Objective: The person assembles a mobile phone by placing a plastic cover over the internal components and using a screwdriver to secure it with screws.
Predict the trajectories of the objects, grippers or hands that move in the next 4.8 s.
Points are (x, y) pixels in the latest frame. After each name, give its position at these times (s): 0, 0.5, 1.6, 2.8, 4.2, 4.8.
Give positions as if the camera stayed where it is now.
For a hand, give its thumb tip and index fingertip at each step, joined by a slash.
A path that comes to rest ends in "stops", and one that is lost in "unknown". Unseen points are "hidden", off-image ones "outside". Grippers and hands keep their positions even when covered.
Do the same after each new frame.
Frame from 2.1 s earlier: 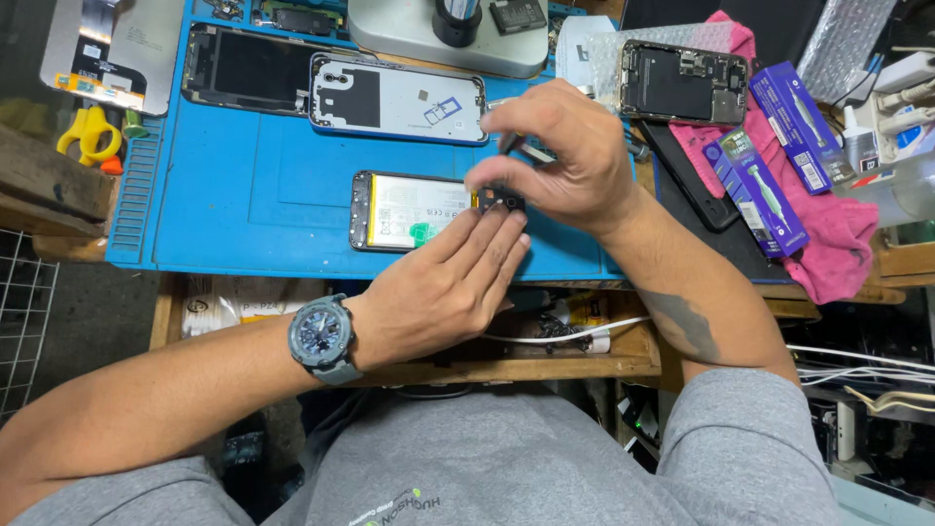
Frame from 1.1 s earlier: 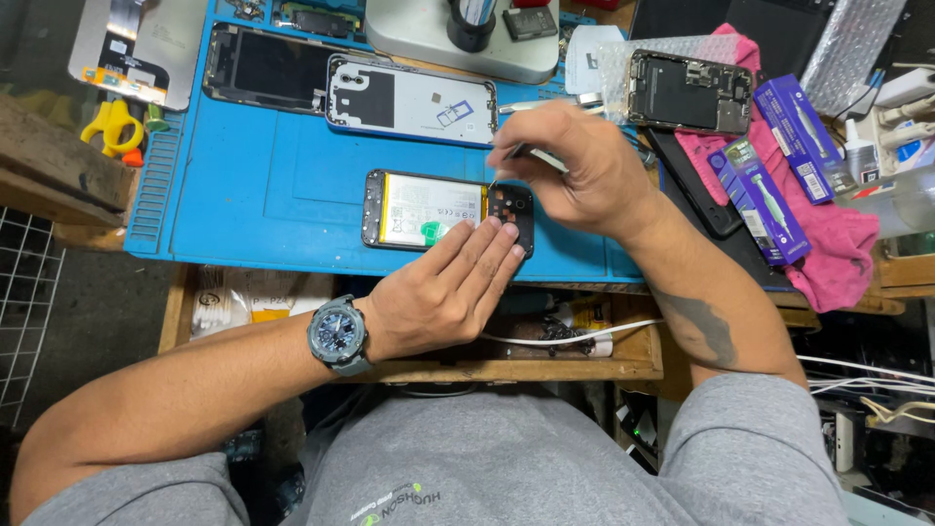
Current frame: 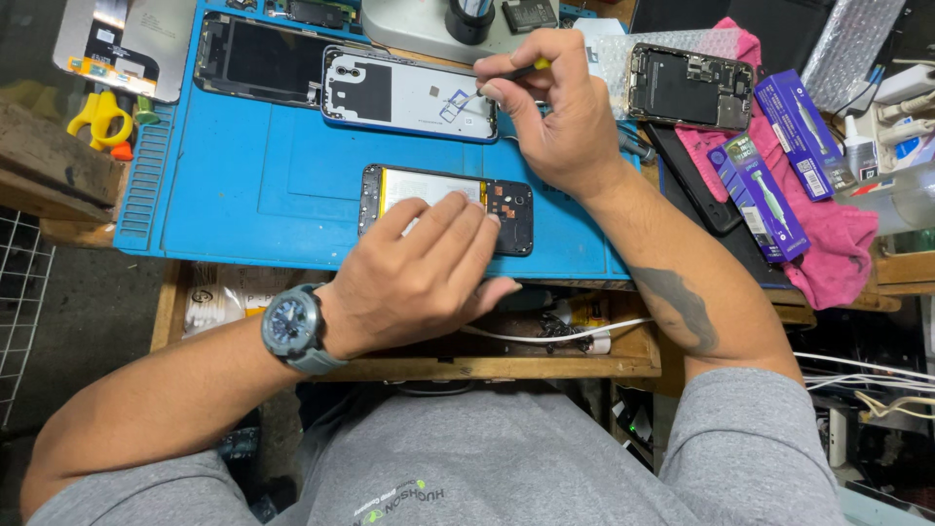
black precision screwdriver with yellow cap: (511, 75) (518, 72) (510, 81) (514, 83) (594, 48) (495, 120)
phone back cover with pale inner face: (409, 95) (409, 95) (409, 95) (409, 95) (347, 81) (370, 86)
small blue SIM tray: (454, 105) (456, 107) (453, 107) (456, 115) (388, 81) (415, 89)
left hand: (508, 277)/(484, 216) (460, 201)/(437, 160) (446, 185)/(426, 152) (447, 191)/(427, 154) (335, 124)/(322, 112) (368, 134)/(350, 123)
right hand: (495, 83)/(524, 58) (499, 78)/(529, 55) (496, 86)/(524, 65) (496, 86)/(525, 68) (564, 53)/(581, 1) (473, 116)/(466, 95)

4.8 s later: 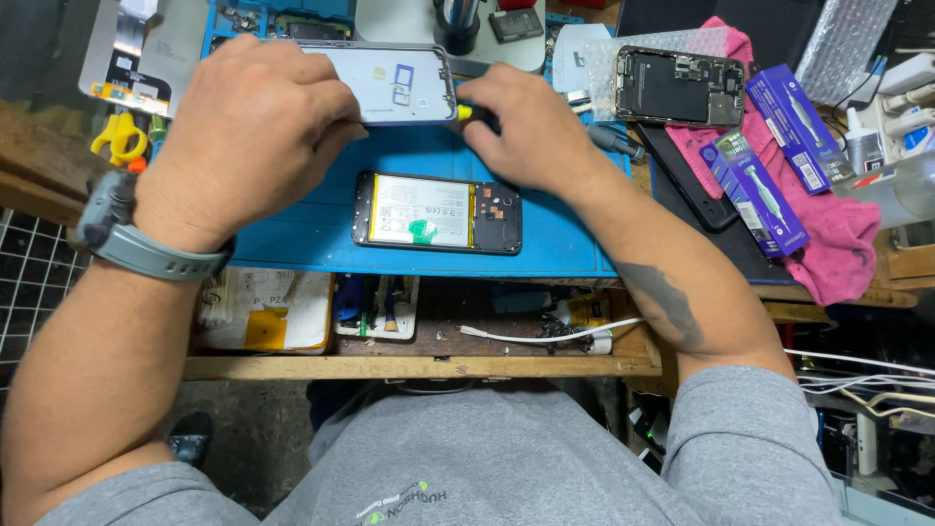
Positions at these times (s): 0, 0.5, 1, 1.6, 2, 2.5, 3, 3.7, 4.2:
black precision screwdriver with yellow cap: (488, 118) (523, 96) (514, 105) (516, 106) (520, 108) (523, 107) (532, 100) (492, 92) (492, 100)
phone back cover with pale inner face: (361, 83) (418, 92) (414, 97) (406, 104) (397, 105) (400, 104) (394, 97) (324, 91) (342, 111)
small blue SIM tray: (403, 85) (459, 94) (457, 101) (463, 100) (465, 99) (470, 96) (466, 87) (394, 74) (406, 98)
left hand: (360, 130)/(343, 120) (413, 142)/(397, 130) (408, 144)/(392, 136) (402, 151)/(384, 144) (397, 151)/(381, 144) (391, 158)/(380, 149) (388, 153)/(379, 140) (327, 145)/(313, 138) (339, 153)/(333, 148)
right hand: (466, 115)/(459, 96) (514, 39)/(454, 58) (498, 56)/(459, 75) (497, 62)/(466, 80) (498, 70)/(469, 88) (502, 77)/(485, 103) (501, 85)/(479, 96) (463, 95)/(458, 85) (484, 106)/(470, 90)

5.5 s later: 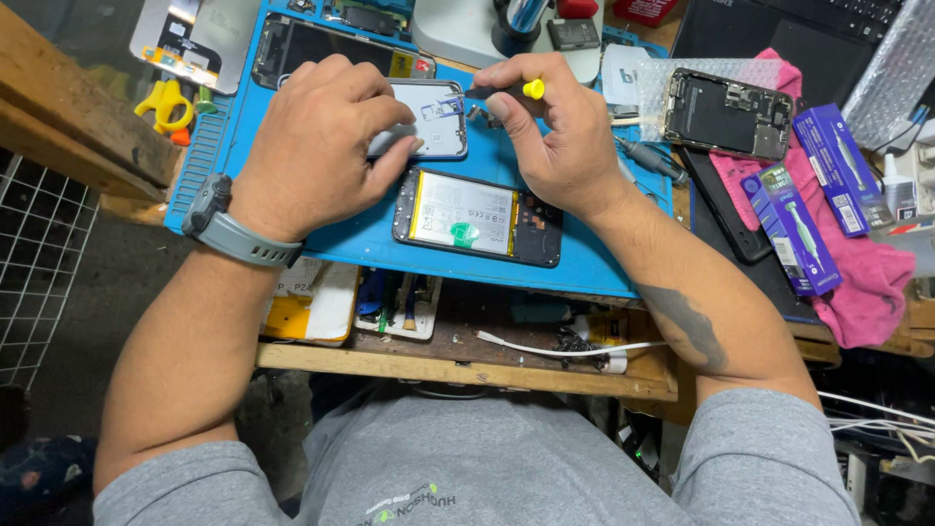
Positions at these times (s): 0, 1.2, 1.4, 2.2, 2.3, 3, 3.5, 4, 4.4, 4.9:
black precision screwdriver with yellow cap: (504, 91) (485, 96) (483, 96) (521, 76) (521, 77) (520, 84) (525, 82) (521, 85) (518, 84) (494, 122)
left hand: (414, 143)/(402, 130) (410, 142)/(398, 134) (408, 143)/(397, 133) (411, 125)/(407, 117) (420, 127)/(414, 116) (426, 132)/(416, 124) (434, 132)/(421, 123) (432, 132)/(417, 118) (435, 140)/(419, 130) (390, 116)/(395, 111)
right hand: (495, 102)/(500, 73) (480, 107)/(486, 81) (479, 107)/(487, 81) (523, 83)/(532, 62) (521, 85)/(530, 61) (518, 89)/(532, 66) (521, 90)/(532, 67) (521, 93)/(532, 69) (521, 94)/(530, 71) (492, 129)/(498, 104)

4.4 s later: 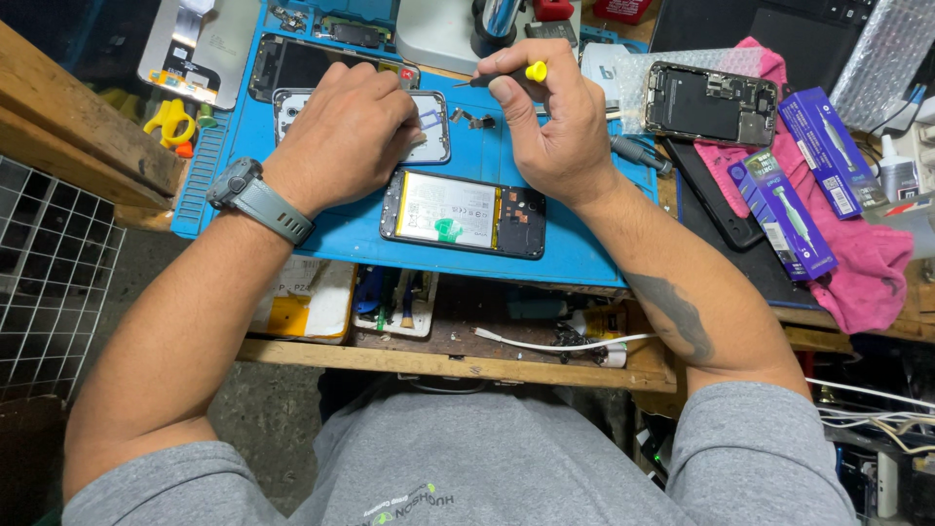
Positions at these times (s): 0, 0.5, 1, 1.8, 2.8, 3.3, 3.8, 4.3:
black precision screwdriver with yellow cap: (494, 77) (473, 114) (450, 128) (465, 109) (479, 108) (474, 114) (499, 117) (559, 170)
left hand: (423, 138)/(408, 130) (379, 117)/(382, 112) (391, 136)/(397, 130) (420, 166)/(395, 161) (424, 145)/(406, 135) (423, 148)/(408, 140) (460, 158)/(445, 146) (512, 231)/(521, 196)
right hand: (496, 86)/(504, 64) (472, 121)/(476, 97) (449, 137)/(454, 115) (471, 115)/(477, 91) (486, 116)/(501, 70) (476, 122)/(493, 75) (490, 121)/(506, 69) (555, 168)/(566, 138)

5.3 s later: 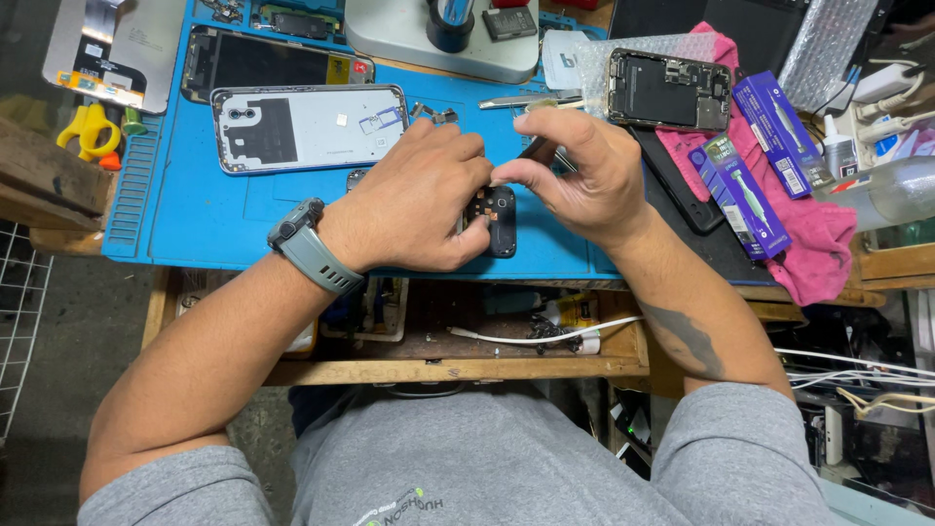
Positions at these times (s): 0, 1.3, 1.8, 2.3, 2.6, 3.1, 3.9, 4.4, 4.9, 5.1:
black precision screwdriver with yellow cap: (523, 155) (521, 153) (538, 134) (537, 130) (535, 131) (563, 138) (525, 171) (491, 189) (483, 194) (482, 196)
left hand: (478, 228)/(474, 192) (475, 285)/(484, 246) (418, 225)/(438, 175) (350, 136)/(359, 105) (356, 127)/(353, 107) (440, 166)/(425, 166) (468, 207)/(452, 207) (472, 253)/(455, 205) (469, 252)/(446, 215) (468, 250)/(443, 216)
right hand: (495, 177)/(523, 121) (493, 168)/(508, 124) (518, 142)/(539, 91) (517, 135)/(547, 79) (516, 138)/(544, 82) (547, 155)/(591, 100) (510, 193)/(543, 141) (483, 199)/(500, 169) (472, 213)/(486, 177) (465, 217)/(483, 178)

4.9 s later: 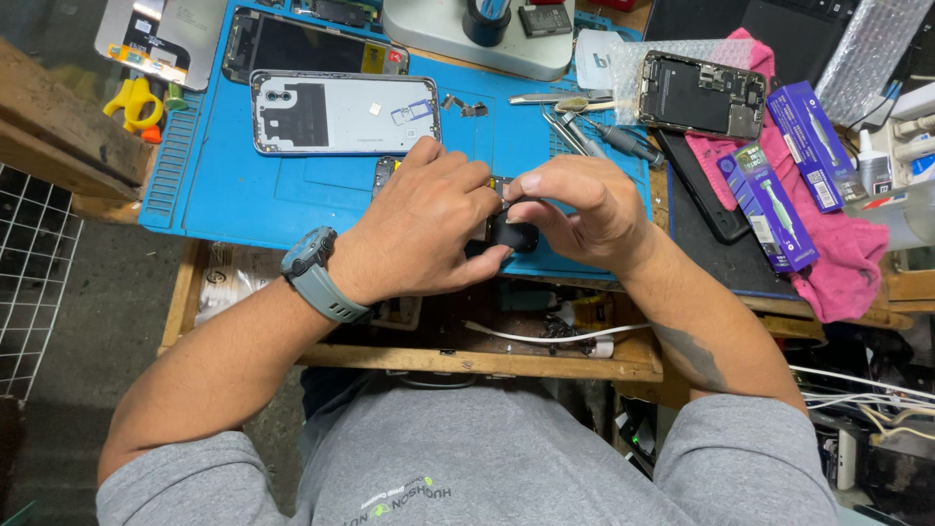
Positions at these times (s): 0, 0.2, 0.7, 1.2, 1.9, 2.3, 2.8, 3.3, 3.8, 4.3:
black precision screwdriver with yellow cap: (523, 197) (522, 198) (537, 187) (533, 180) (528, 181) (526, 190) (526, 189) (527, 184) (568, 186) (546, 196)
left hand: (501, 254)/(480, 215) (500, 251)/(477, 215) (470, 198)/(453, 176) (386, 134)/(380, 116) (390, 141)/(400, 122) (395, 105)/(382, 113) (403, 103)/(376, 109) (422, 134)/(415, 132) (501, 219)/(476, 210) (495, 227)/(482, 212)
right hand: (509, 215)/(530, 180) (501, 218)/(526, 180) (509, 220)/(535, 157) (515, 193)/(538, 133) (517, 199)/(525, 145) (514, 209)/(524, 164) (516, 209)/(525, 158) (515, 196)/(530, 149) (561, 203)/(608, 156) (545, 211)/(579, 169)

